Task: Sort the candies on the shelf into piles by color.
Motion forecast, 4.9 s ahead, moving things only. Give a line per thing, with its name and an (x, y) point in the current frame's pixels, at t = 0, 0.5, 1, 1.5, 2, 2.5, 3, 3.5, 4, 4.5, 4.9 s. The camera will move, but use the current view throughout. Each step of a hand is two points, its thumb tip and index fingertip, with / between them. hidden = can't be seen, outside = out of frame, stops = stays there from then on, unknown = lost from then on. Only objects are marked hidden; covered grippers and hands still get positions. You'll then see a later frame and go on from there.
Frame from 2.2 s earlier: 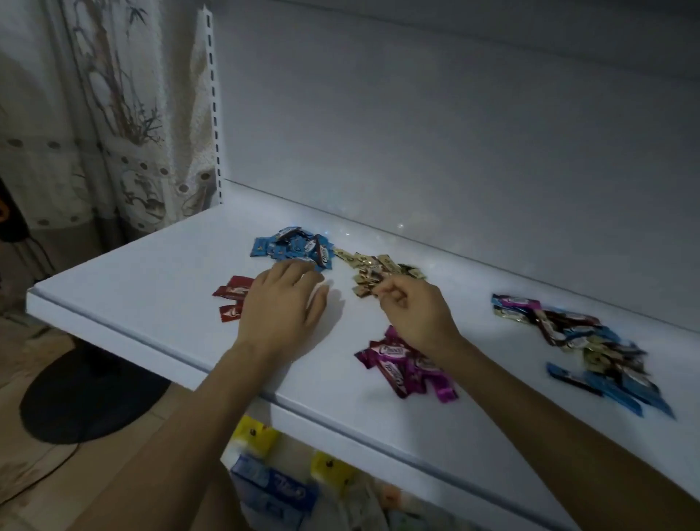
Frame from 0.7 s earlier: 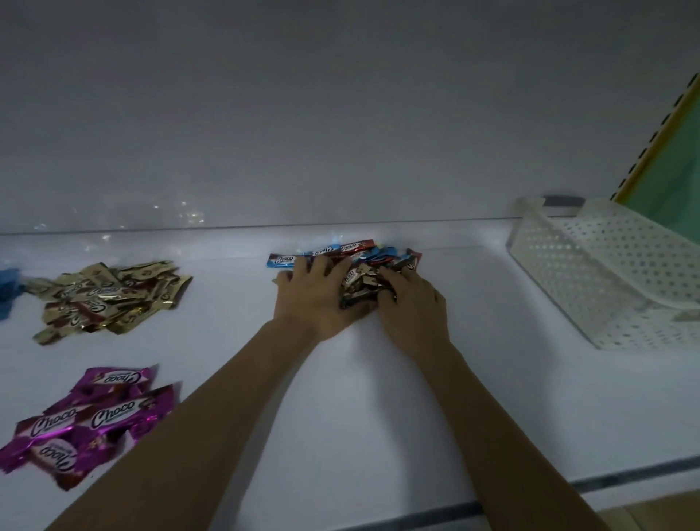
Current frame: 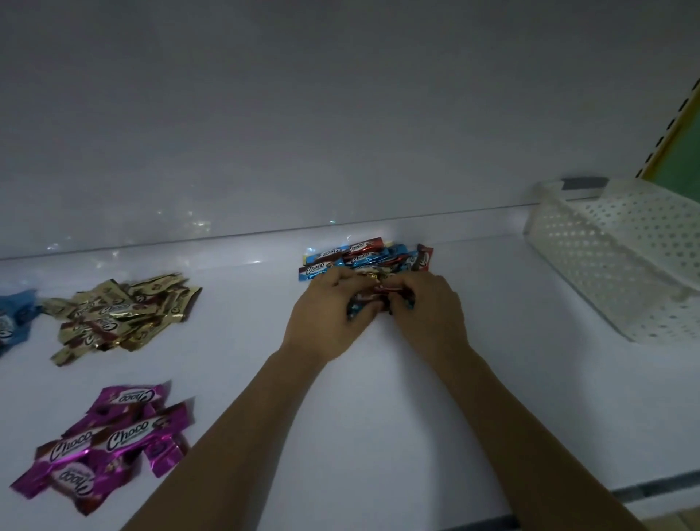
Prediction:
purple Choco candy: hidden (342, 309) (355, 300) (357, 303) (262, 274) (71, 341) (18, 363) (78, 415) stops
gold Choco candy: hidden (349, 276) (332, 236) (296, 241) (199, 233) outside outside outside (70, 321) hidden hidden
left hand: (381, 303)/(375, 279) (329, 267)/(341, 257) (324, 257)/(333, 259) (309, 257)/(318, 267) (224, 250)/(247, 252) outside outside outside outside outside outside
right hand: (392, 290)/(383, 277) (362, 297)/(361, 285) (329, 317)/(330, 282) (307, 301)/(316, 302) (200, 274)/(221, 290) outside/(4, 370) outside outside (63, 311)/(69, 310) outside outside

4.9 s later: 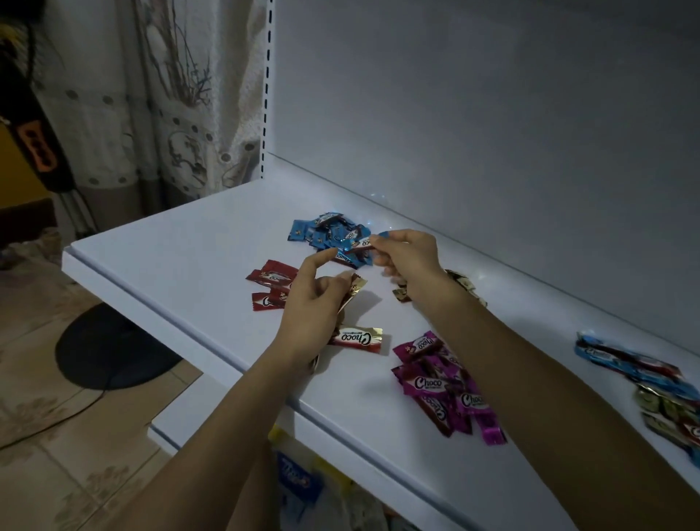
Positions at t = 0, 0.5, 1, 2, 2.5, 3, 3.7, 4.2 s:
blue Choco candy: (366, 242) (343, 236) (352, 243) stops
gold Choco candy: (357, 338) (360, 339) (360, 335) (471, 287) (457, 298) (459, 278) hidden hidden
gold Choco candy: (352, 289) (355, 289) (347, 295) (465, 269) (456, 274) hidden hidden hidden
gold Choco candy: hidden hidden hidden hidden hidden hidden (348, 338) (462, 271)
blue Choco candy: hidden hidden hidden hidden hidden hidden (346, 290) (400, 304)
left hand: (345, 268)/(341, 245) (346, 268)/(349, 251) (340, 268)/(349, 255) (397, 269)/(411, 291) (393, 266)/(396, 301) (386, 265)/(394, 299) (342, 254)/(355, 270) (396, 267)/(398, 299)
right hand: (371, 238)/(379, 240) (346, 225)/(350, 235) (350, 288)/(350, 296) (476, 273)/(474, 279) (473, 302)/(468, 288) (473, 275)/(472, 279) (350, 359)/(349, 324) (476, 270)/(471, 276)

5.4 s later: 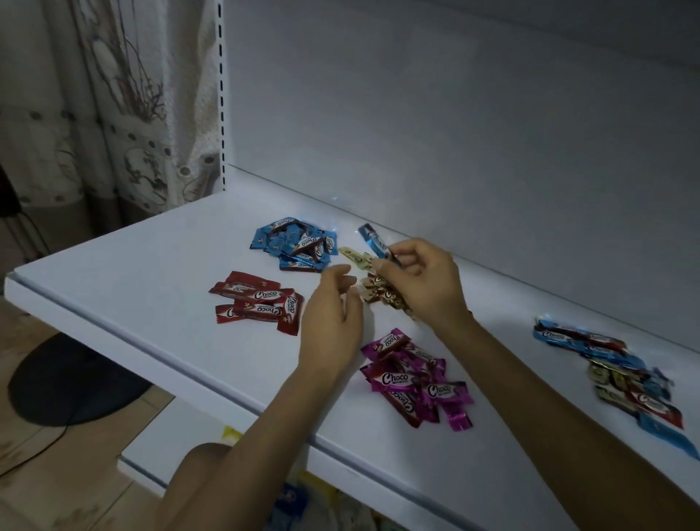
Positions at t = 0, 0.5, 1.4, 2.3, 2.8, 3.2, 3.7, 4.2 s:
blue Choco candy: (375, 243) (311, 235) hidden hidden hidden hidden hidden hidden
gold Choco candy: hidden hidden hidden hidden hidden hidden (560, 344) (450, 294)
left hand: (352, 283)/(351, 260) (361, 292)/(361, 277) (592, 414)/(582, 353) (630, 395)/(593, 331) (627, 388)/(613, 360) (591, 338)/(575, 346) (544, 296)/(540, 332) (394, 264)/(401, 286)
right hand: (374, 261)/(383, 253) (304, 237)/(319, 233) (603, 401)/(634, 375) (644, 385)/(646, 374) (648, 385)/(658, 361) (643, 385)/(632, 370) (553, 344)/(555, 363) (458, 298)/(447, 302)

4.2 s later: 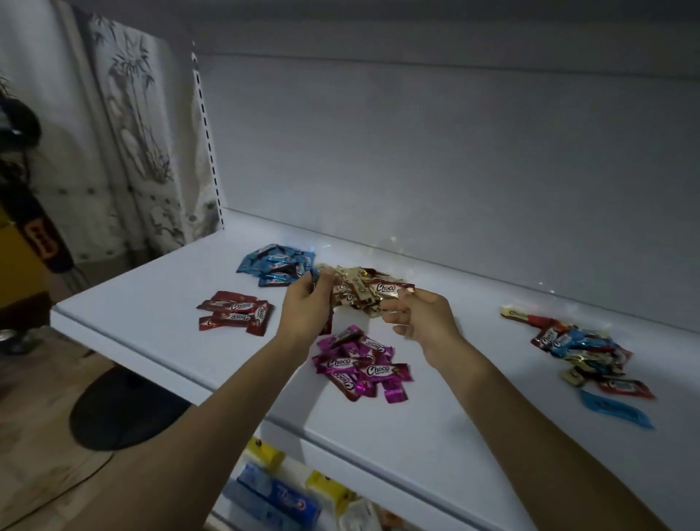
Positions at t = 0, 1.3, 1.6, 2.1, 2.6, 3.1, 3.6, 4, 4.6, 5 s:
red Choco candy: (327, 322) (267, 304) (267, 304) (267, 304) (270, 303) (266, 306) stops
blue Choco candy: hidden (217, 297) (253, 288) (210, 294) (212, 284) (239, 283) (266, 265) (251, 263) (251, 263) hidden
blue Choco candy: hidden (235, 327) (263, 309) (244, 307) (225, 305) (251, 314) (250, 305) (252, 294) hidden hidden
left hand: (328, 267)/(339, 284) (213, 271)/(238, 281) (235, 274)/(279, 265) (197, 271)/(225, 300) (212, 282)/(220, 284) (250, 290)/(252, 276) (239, 288)/(245, 284) (230, 291)/(228, 276) (279, 291)/(280, 275) (460, 333)/(451, 291)
right hand: (399, 292)/(388, 295) (271, 293)/(272, 306) (266, 319)/(266, 305) (279, 287)/(278, 285) (266, 310)/(272, 291) (250, 272)/(248, 280) (276, 252)/(278, 258) (257, 280)/(252, 281) (308, 268)/(303, 263) (463, 311)/(463, 295)

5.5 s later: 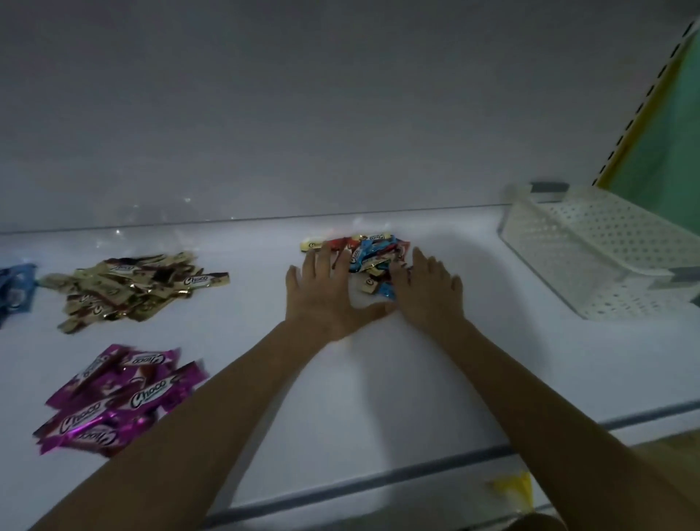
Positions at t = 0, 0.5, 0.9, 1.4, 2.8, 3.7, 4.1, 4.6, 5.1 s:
red Choco candy: hidden hidden hidden hidden (328, 267) outside outside outside outside
blue Choco candy: hidden hidden hidden hidden (305, 243) outside outside outside outside
left hand: (393, 303)/(346, 245) (389, 295)/(365, 243) (388, 295)/(365, 242) (389, 299)/(356, 232) (315, 245)/(310, 229) outside outside outside outside
right hand: (391, 266)/(414, 248) (376, 250)/(380, 245) (374, 248)/(380, 239) (361, 253)/(356, 256) (349, 297)/(370, 252) outside outside outside outside

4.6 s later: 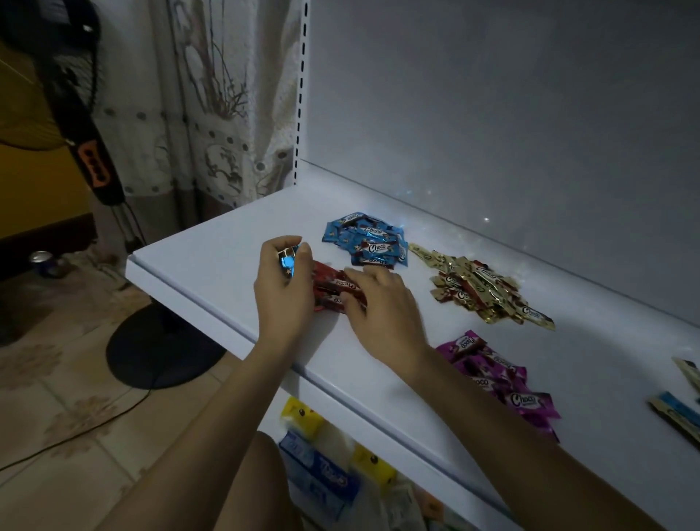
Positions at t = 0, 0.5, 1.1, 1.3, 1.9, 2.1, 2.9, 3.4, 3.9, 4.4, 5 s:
red Choco candy: (339, 287) (332, 283) (325, 278) stops
blue Choco candy: (288, 261) (316, 259) (428, 269) (434, 273) (400, 234) (379, 232) hidden hidden hidden hidden hidden
gold Choco candy: hidden hidden (417, 288) (422, 300) (403, 323) (385, 301) (416, 303) (462, 269) (485, 275) hidden hidden
blue Choco candy: hidden hidden hidden hidden hidden hidden hidden (430, 279) (434, 277) (440, 275) (412, 250)
red Choco candy: hidden hidden hidden hidden hidden hidden hidden hidden hidden (397, 304) (383, 310)
left hand: (299, 244)/(299, 238) (328, 242)/(342, 241) (418, 263)/(444, 249) (416, 269)/(444, 252) (384, 269)/(413, 264) (367, 267)/(393, 253) (407, 263)/(426, 253) (428, 285)/(446, 304) (421, 273)/(439, 290) (430, 287)/(422, 259) (378, 258)/(403, 253)
right hand: (346, 290)/(346, 268) (352, 271)/(345, 268) (425, 293)/(419, 290) (439, 286)/(426, 302) (408, 235)/(401, 226) (391, 230)/(384, 225) (405, 326)/(396, 326) (450, 284)/(439, 285) (495, 265)/(497, 269) (452, 273)/(450, 278) (428, 261)/(421, 264)

